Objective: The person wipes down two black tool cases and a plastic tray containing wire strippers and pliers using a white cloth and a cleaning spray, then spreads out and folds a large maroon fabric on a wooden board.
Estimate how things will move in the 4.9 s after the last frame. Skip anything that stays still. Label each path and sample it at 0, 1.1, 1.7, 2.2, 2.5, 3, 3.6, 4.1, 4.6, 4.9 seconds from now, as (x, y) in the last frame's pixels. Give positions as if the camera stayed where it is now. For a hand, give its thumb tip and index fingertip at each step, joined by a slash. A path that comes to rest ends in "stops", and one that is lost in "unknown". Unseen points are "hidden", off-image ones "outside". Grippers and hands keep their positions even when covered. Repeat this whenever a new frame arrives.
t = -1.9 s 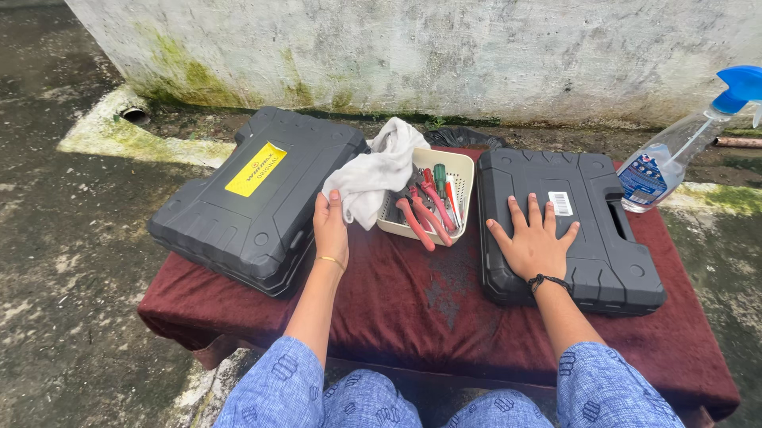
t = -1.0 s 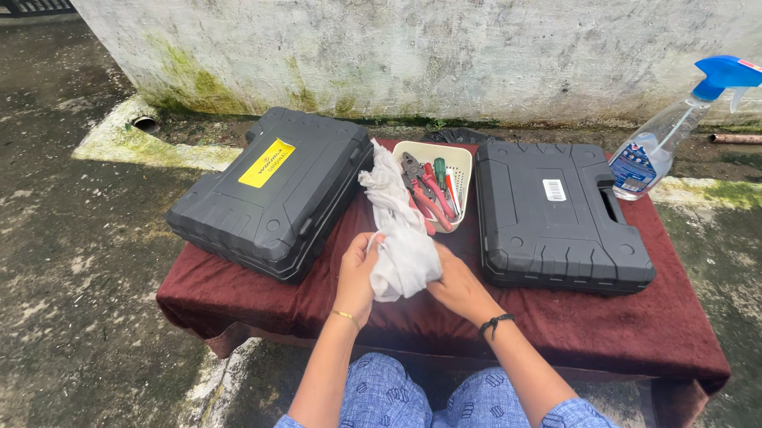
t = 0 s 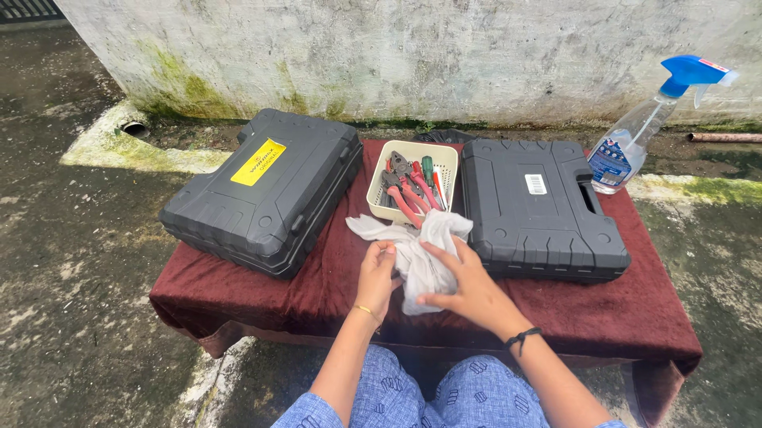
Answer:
white cloth: (423, 256) (540, 203) (534, 201) (554, 219) stops
cream plastic tool tray: (413, 182) (413, 182) (413, 182) (413, 182) (414, 179) (413, 199) (416, 221) (408, 249) (404, 268) (401, 272)
pink-handled pliers: (401, 196) (401, 196) (401, 196) (401, 196) (401, 196) (401, 196) (401, 196) (401, 196) (380, 296) (380, 297)
left hand: (392, 248)/(397, 246) (396, 264)/(380, 241) (386, 252)/(367, 229) (401, 247)/(396, 205) (395, 231)/(396, 208) (396, 258)/(399, 235) (405, 267)/(400, 262) (405, 305)/(400, 303) (403, 340)/(401, 338) (394, 345)/(393, 340)
right hand: (420, 304)/(424, 244) (515, 233)/(568, 173) (500, 199)/(557, 160) (416, 267)/(436, 210) (422, 259)/(426, 217) (422, 270)/(432, 233) (421, 290)/(439, 260) (419, 300)/(436, 285) (396, 320)/(409, 265) (395, 315)/(408, 284)

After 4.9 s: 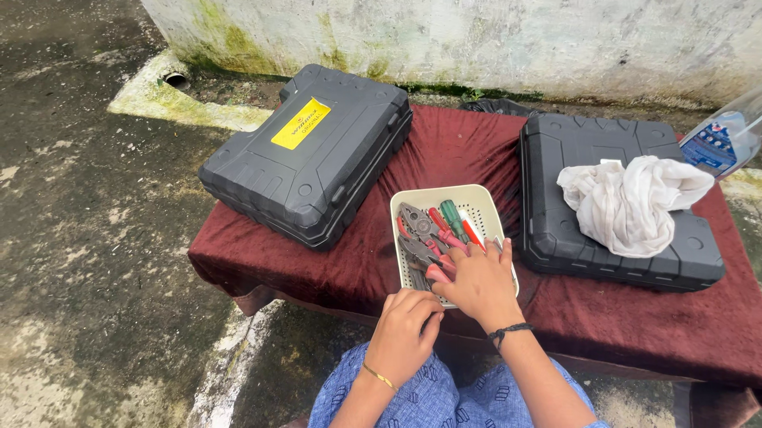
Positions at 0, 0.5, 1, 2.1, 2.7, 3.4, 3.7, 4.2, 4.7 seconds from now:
cream plastic tool tray: (452, 241) (453, 241) (453, 241) (453, 241) (453, 241) (442, 247) (445, 247) (445, 249) (434, 261)
pink-handled pliers: (432, 266) (478, 233) (494, 229) (497, 237) (466, 239) (459, 246) stops
red-handled combination pliers: (433, 240) (433, 240) (449, 237) (432, 259) (434, 248) (421, 250) stops
left hand: (439, 318)/(438, 312) (434, 299)/(429, 298) (456, 279)/(470, 226) (438, 265)/(434, 260) (424, 261)/(426, 224) (397, 254)/(392, 239) (399, 256)/(394, 236) (401, 256)/(392, 233) (391, 271)/(380, 241)
right hand: (436, 286)/(451, 255) (471, 249)/(477, 237) (486, 240)/(489, 227) (487, 225)/(490, 221) (463, 241)/(485, 212) (488, 249)/(486, 232) (493, 252)/(507, 226) (496, 251)/(491, 237) (492, 261)/(488, 245)

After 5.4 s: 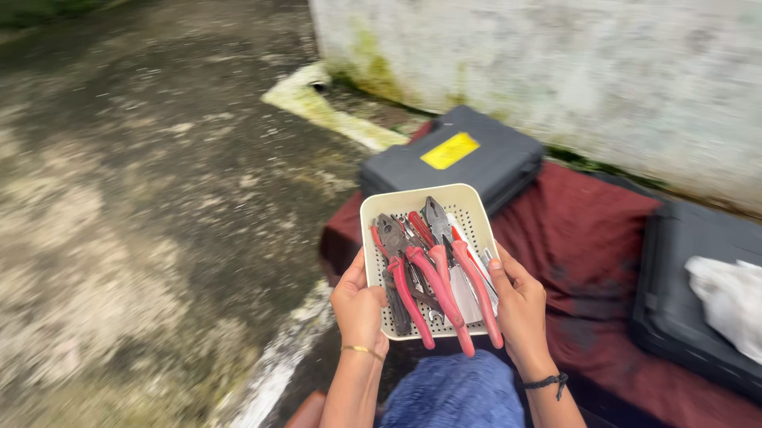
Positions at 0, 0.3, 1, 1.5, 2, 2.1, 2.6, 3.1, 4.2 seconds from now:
cream plastic tool tray: (430, 260) (344, 262) (293, 278) (295, 313) (290, 323) (286, 330) (295, 361) (292, 369) (280, 338)
left hand: (386, 299)/(374, 240) (310, 303)/(292, 249) (267, 313)/(257, 283) (281, 359)/(281, 336) (285, 364)/(275, 348) (281, 369)/(269, 355) (290, 392)/(273, 377) (287, 394)/(260, 385) (353, 225)/(344, 190)
right hand: (492, 259)/(487, 240) (404, 256)/(398, 240) (336, 283)/(326, 264) (333, 303)/(323, 289) (337, 301)/(348, 300) (346, 303)/(357, 303) (349, 321)/(356, 320) (341, 331)/(346, 314) (369, 230)/(362, 210)

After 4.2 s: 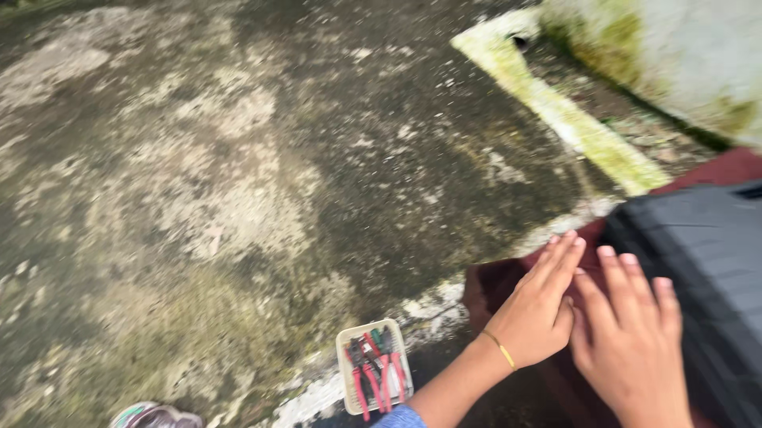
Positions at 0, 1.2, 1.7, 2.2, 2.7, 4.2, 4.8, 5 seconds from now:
black tool case with yellow label: (702, 279) outside outside outside outside outside outside outside
left hand: (566, 301)/(576, 242) (684, 214)/(609, 176) (743, 240)/(660, 186) outside outside outside outside outside
right hand: (583, 312)/(587, 277) (724, 315)/outside outside outside outside outside outside outside

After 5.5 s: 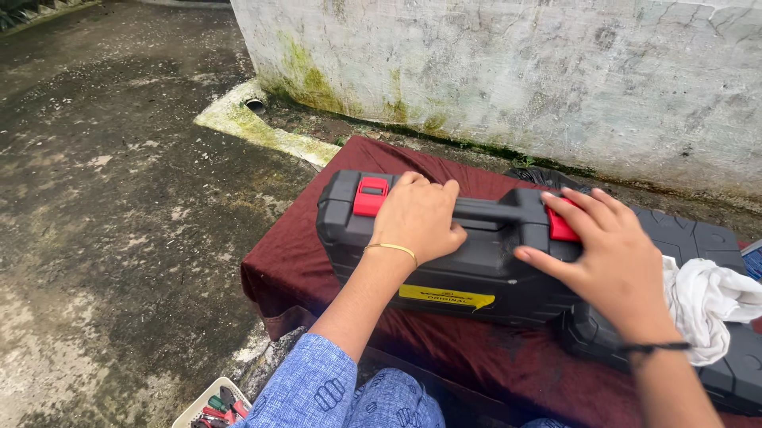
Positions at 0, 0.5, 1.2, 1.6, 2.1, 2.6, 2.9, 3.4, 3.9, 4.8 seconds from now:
black tool case with yellow label: (467, 247) (466, 254) (208, 261) (92, 323) (110, 354) (147, 386) (152, 399) (154, 387) (179, 395) (178, 383)
left hand: (454, 225)/(440, 206) (451, 230)/(443, 227) (204, 249)/(196, 234) (62, 326)/(46, 319) (103, 355)/(90, 342) (143, 391)/(129, 382) (148, 409)/(142, 404) (147, 404)/(142, 386) (186, 414)/(186, 409) (221, 321)/(214, 278)
right hand: (524, 256)/(551, 197) (545, 301)/(598, 231) (315, 262)/(324, 181) (237, 292)/(233, 239) (260, 310)/(249, 278) (256, 361)/(245, 326) (262, 360)/(248, 326) (247, 361)/(231, 330) (248, 365)/(232, 335) (264, 324)/(251, 290)

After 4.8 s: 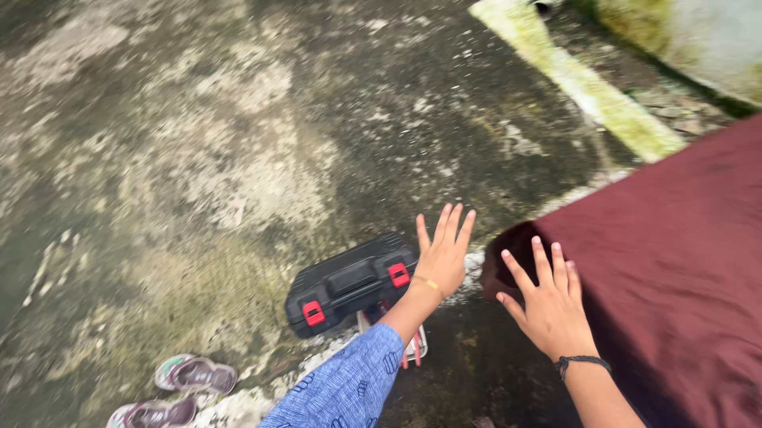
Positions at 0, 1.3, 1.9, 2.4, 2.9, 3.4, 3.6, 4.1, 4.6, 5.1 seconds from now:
left hand: (451, 256)/(469, 212) outside outside outside (739, 341)/outside outside outside outside outside outside
right hand: (499, 294)/(505, 250) outside outside outside outside outside outside outside unknown

